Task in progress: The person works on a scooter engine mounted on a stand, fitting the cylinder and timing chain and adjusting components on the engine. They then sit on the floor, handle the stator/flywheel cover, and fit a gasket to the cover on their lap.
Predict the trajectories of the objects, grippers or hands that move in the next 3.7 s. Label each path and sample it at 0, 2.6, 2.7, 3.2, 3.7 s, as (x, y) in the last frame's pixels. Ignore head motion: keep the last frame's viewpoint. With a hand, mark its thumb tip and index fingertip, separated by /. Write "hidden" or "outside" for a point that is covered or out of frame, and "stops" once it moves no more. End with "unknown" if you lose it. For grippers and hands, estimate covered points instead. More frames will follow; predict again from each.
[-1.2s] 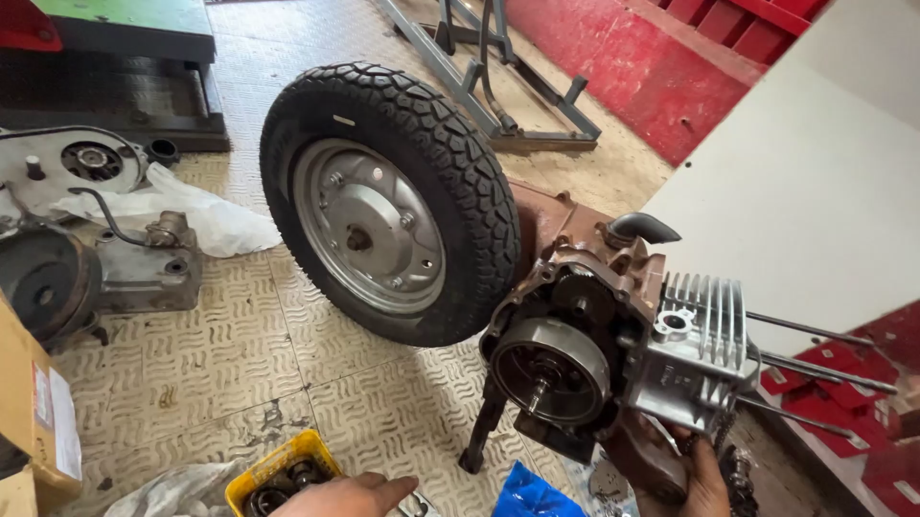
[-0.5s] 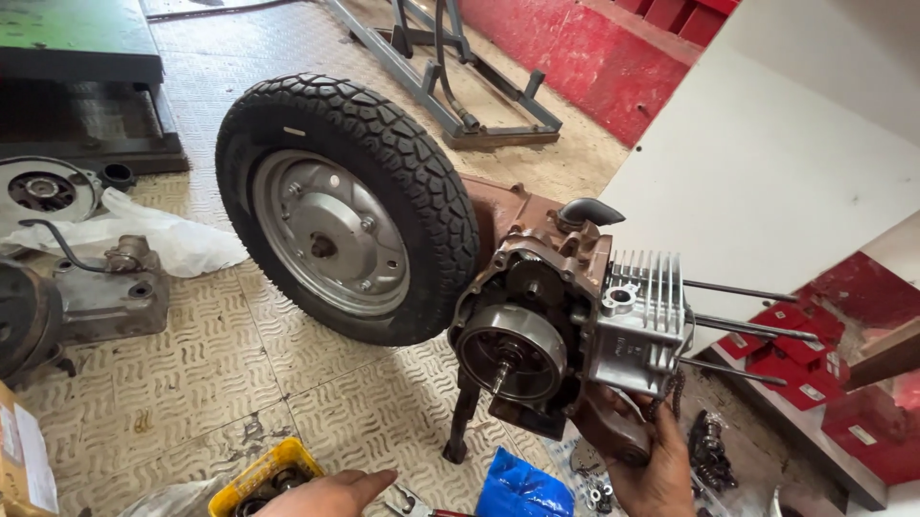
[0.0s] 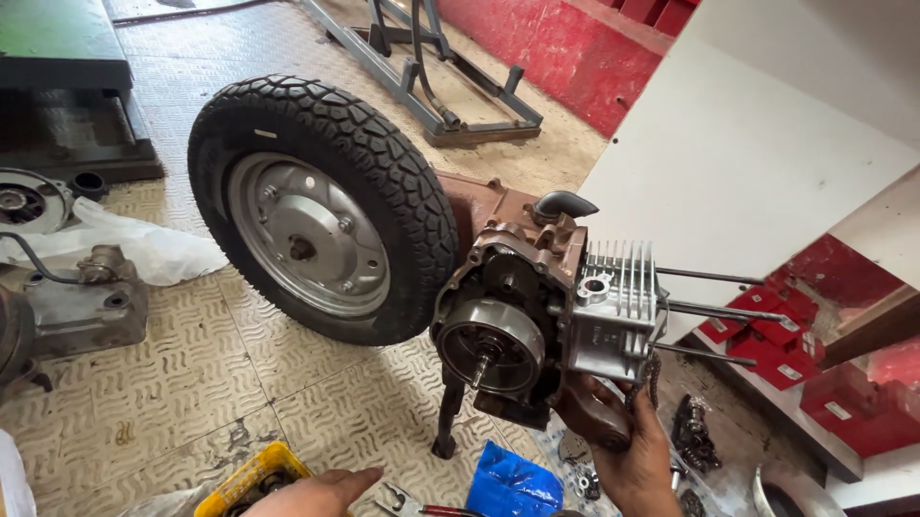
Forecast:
dark timing chain: (651, 378) (647, 388) (647, 388) (652, 388) (627, 387)
left hand: outside/(375, 468) outside outside outside outside/(352, 487)
right hand: (645, 387)/(619, 373) (646, 403)/(614, 391) (644, 407)/(611, 397) (633, 410)/(610, 397) (615, 408)/(601, 395)

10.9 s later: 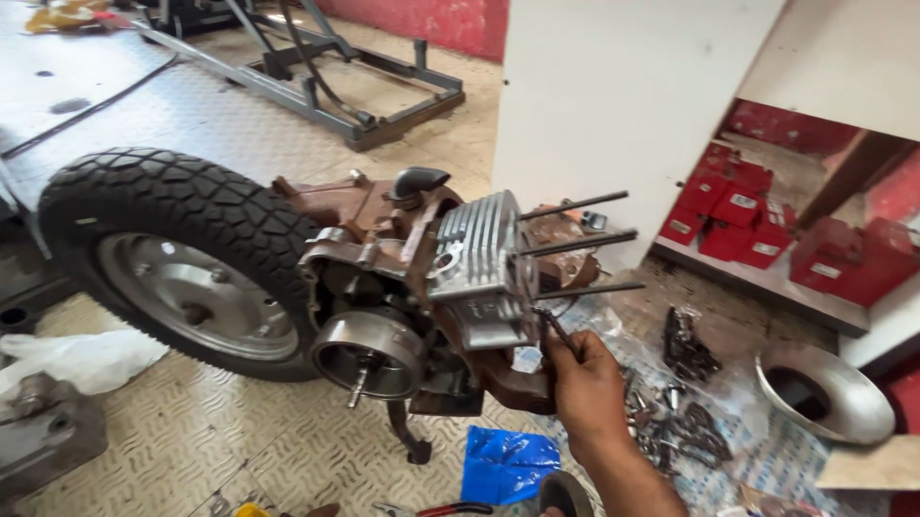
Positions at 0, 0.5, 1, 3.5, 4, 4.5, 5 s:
dark timing chain: (555, 330) (550, 329) (552, 322) (528, 329) (526, 329) (519, 333) (529, 330)
right hand: (553, 336)/(556, 353) (549, 344)/(537, 341) (550, 343)/(535, 334) (533, 347)/(538, 322) (525, 349)/(528, 327) (514, 352)/(513, 331) (508, 360)/(506, 341)

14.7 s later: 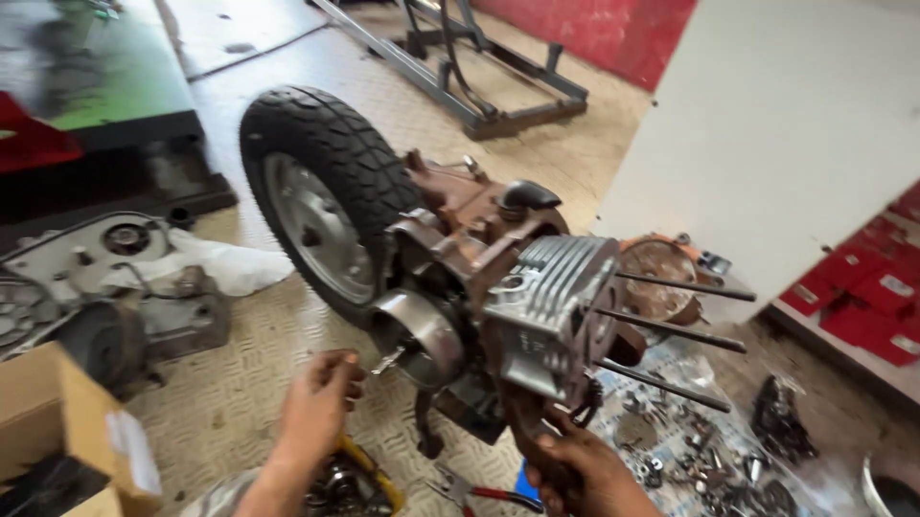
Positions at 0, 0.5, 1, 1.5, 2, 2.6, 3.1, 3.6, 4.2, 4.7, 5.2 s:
steel drum on crankshaft: (414, 337) (414, 337) (424, 346) (423, 348) (420, 351) (417, 354) (423, 347) (431, 339) (423, 341) (430, 343) (440, 335)
left hand: (348, 359)/(356, 362) (383, 363)/(397, 355) (402, 377)/(409, 363) (429, 378)/(414, 364) (428, 366)/(420, 352) (424, 372)/(409, 348) (474, 392)/(379, 298) (476, 381)/(387, 294) (415, 353)/(384, 327) (418, 363)/(416, 349) (422, 364)/(421, 350)
right hand: (545, 430)/(545, 419) (644, 440)/(650, 449) (624, 365)/(637, 247) (590, 325)/(637, 269) (616, 322)/(619, 238) (674, 281)/(703, 202) (574, 439)/(595, 442) (575, 431)/(584, 437) (595, 431)/(613, 434) (441, 380)/(417, 368) (455, 350)/(417, 345)

